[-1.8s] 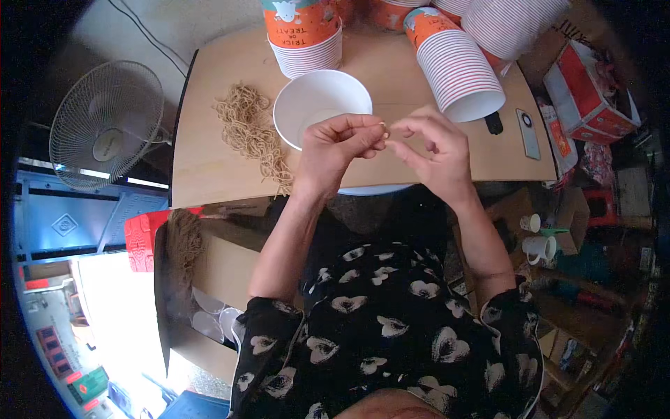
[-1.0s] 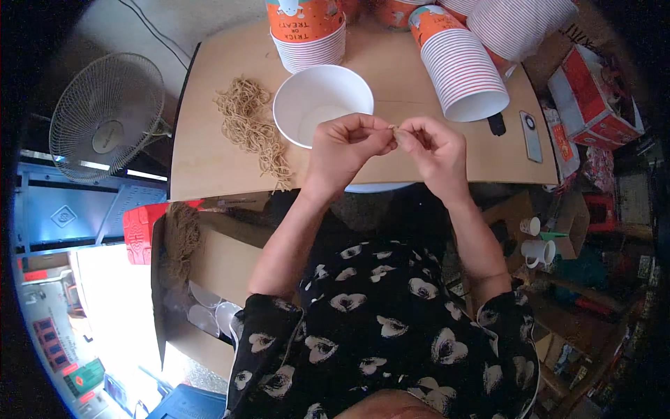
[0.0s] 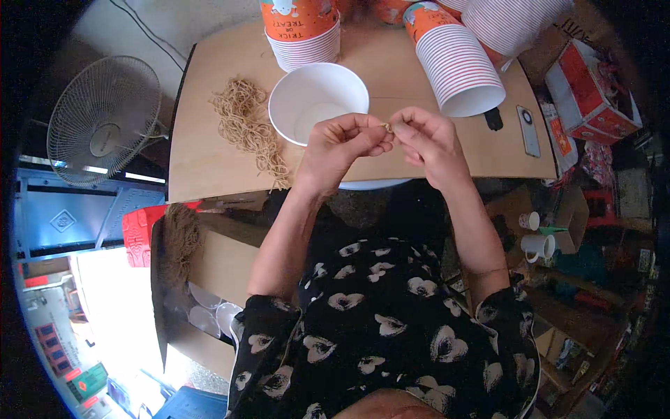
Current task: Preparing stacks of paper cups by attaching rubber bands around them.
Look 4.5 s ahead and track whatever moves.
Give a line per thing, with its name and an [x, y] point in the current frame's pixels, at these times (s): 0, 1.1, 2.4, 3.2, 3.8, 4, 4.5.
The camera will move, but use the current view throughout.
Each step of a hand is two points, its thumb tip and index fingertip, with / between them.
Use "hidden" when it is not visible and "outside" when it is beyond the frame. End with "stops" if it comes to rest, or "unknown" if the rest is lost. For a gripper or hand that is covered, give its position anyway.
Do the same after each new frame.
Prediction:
piece of tan twine: [388, 127] [384, 139] [393, 132] [395, 133] [404, 133] [418, 144] [449, 154]
left hand: [379, 130]/[385, 127] [378, 138]/[379, 132] [385, 136]/[385, 129] [382, 136]/[382, 120] [398, 149]/[398, 127] [406, 150]/[405, 139] [370, 142]/[372, 133]
right hand: [401, 122]/[393, 129] [390, 134]/[386, 134] [402, 132]/[396, 125] [407, 126]/[405, 132] [422, 122]/[418, 126] [429, 146]/[429, 146] [520, 179]/[515, 179]

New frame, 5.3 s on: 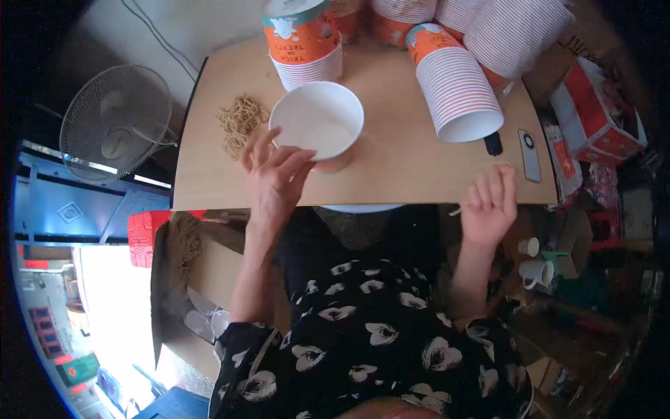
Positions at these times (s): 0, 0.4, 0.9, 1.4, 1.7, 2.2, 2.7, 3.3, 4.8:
piece of tan twine: [456, 212] [420, 140] [370, 209] [377, 220] [364, 230] [365, 235] [365, 97] [329, 142] [332, 151]
left hand: [308, 166]/[311, 150] [405, 197]/[406, 188] [381, 238]/[381, 231] [363, 240]/[361, 234] [359, 239]/[358, 232] [352, 236]/[351, 232] [276, 144]/[280, 130] [297, 148]/[299, 137] [317, 156]/[317, 149]
right hand: [515, 174]/[506, 170] [468, 147]/[460, 153] [382, 214]/[377, 200] [378, 225]/[376, 204] [370, 234]/[366, 223] [373, 240]/[375, 237] [452, 111]/[449, 109] [337, 153]/[341, 147] [338, 161]/[341, 156]

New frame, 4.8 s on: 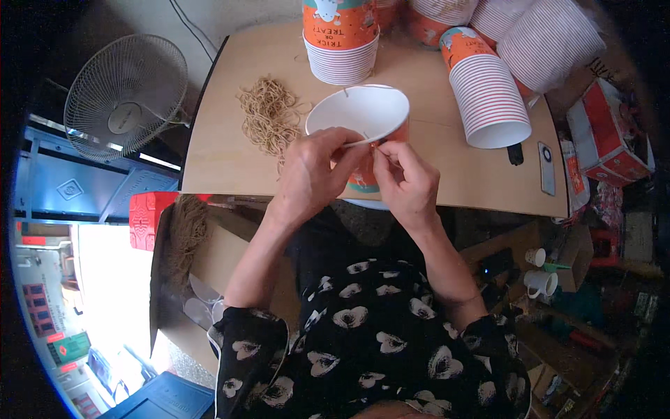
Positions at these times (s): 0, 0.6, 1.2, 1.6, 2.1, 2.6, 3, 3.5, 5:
orange Halloween paper cup: [361, 128] [376, 133] [414, 176] [419, 172] [394, 121] [395, 120] [395, 120] [396, 128] [394, 132]
piece of tan twine: [374, 146] [426, 163] [380, 155] [383, 133] [385, 130] [394, 150] [413, 136] [410, 135] [393, 145]
left hand: [360, 149]/[359, 142] [366, 175]/[368, 173] [375, 153]/[375, 155] [386, 126]/[394, 139] [379, 130]/[388, 139] [396, 143]/[403, 153] [399, 137]/[410, 147] [397, 143]/[413, 146] [388, 145]/[384, 141]
right hand: [378, 156]/[383, 152] [433, 164]/[435, 151] [398, 135]/[398, 124] [369, 98]/[362, 92] [412, 114]/[404, 107] [412, 147]/[409, 139] [430, 136]/[434, 132] [425, 125]/[426, 134] [402, 130]/[398, 136]

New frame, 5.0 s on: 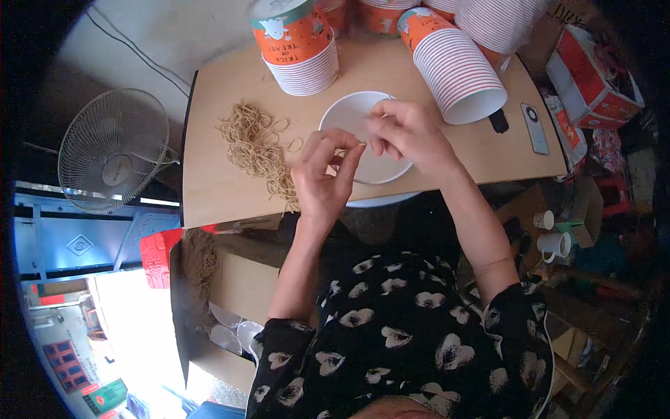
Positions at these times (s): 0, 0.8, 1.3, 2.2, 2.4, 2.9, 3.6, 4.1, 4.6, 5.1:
orange Halloween paper cup: [362, 131] [367, 129] [367, 129] [369, 132] [371, 134] [374, 137] [381, 144] [373, 139] [382, 149] [425, 151]
piece of tan twine: [363, 144] [374, 148] [379, 148] [373, 150] [373, 156] [375, 150] [380, 144] [386, 153] [428, 131] hidden
left hand: [358, 145]/[353, 142] [363, 153]/[365, 147] [375, 158]/[375, 151] [369, 158]/[368, 151] [370, 160]/[367, 154] [364, 156]/[363, 142] [365, 155]/[366, 128] [371, 160]/[372, 154] [348, 187]/[353, 179] [362, 134]/[375, 124]
right hand: [369, 127]/[368, 133] [380, 158]/[382, 148] [386, 148]/[385, 149] [382, 142]/[374, 137] [381, 152]/[375, 150] [383, 145]/[379, 145] [392, 134]/[391, 138] [397, 151]/[404, 152] [469, 116]/[464, 123] [479, 30]/[471, 34]

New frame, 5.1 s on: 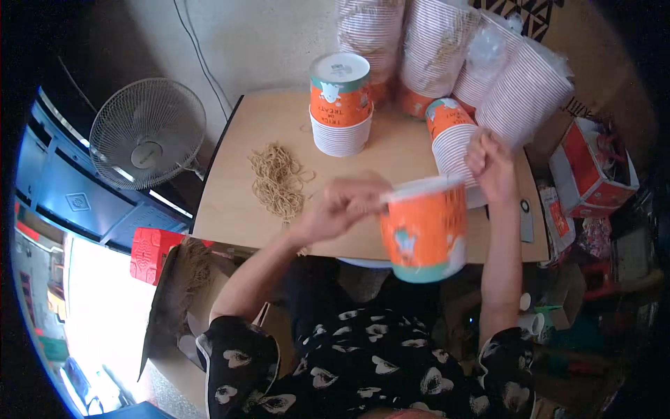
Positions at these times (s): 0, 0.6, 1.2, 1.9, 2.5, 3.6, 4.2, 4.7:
orange Halloween paper cup: [424, 228] [341, 52] [337, 84] [338, 92] stops
orange Halloween paper cup: hidden hidden hidden [477, 192] [482, 194] [393, 182] [382, 180] [382, 180]
piece of tan twine: hidden hidden hidden hidden hidden [318, 196] [344, 225] [354, 230]
left hand: [381, 206]/[391, 201] [302, 66]/[303, 65] [298, 107]/[299, 108] [435, 186]/[436, 181] [473, 187]/[481, 177] [320, 208]/[320, 202] [338, 226]/[336, 224] [349, 236]/[348, 233]
right hand: [487, 136]/[481, 138] [372, 13]/[372, 7] [335, 74]/[348, 47] [464, 204]/[462, 208] [480, 184]/[471, 184] [391, 218]/[390, 210] [349, 229]/[348, 226] [359, 227]/[355, 228]

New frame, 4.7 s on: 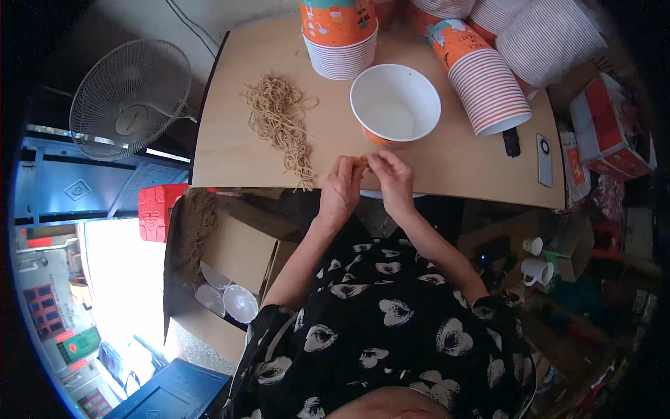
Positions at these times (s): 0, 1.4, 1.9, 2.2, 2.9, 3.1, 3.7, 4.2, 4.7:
orange Halloween paper cup: [395, 105] [395, 105] [391, 107] [397, 121] [383, 109] [386, 109] [393, 108] [377, 102] [379, 98]
piece of tan twine: [364, 159] [416, 195] [436, 153] [407, 137] [404, 140] [408, 146] [414, 144] [423, 139] [430, 132]
left hand: [359, 167]/[358, 164] [411, 189]/[416, 184] [380, 132]/[381, 124] [383, 132]/[379, 126] [395, 141]/[396, 137] [403, 150]/[406, 148] [409, 150]/[413, 144] [395, 143]/[391, 132] [435, 118]/[438, 133]
right hand: [370, 156]/[365, 157] [426, 192]/[425, 193] [438, 162]/[445, 157] [410, 148]/[418, 144] [403, 146]/[408, 144] [409, 148]/[410, 148] [419, 148]/[421, 137] [447, 140]/[445, 136] [447, 133]/[443, 128]

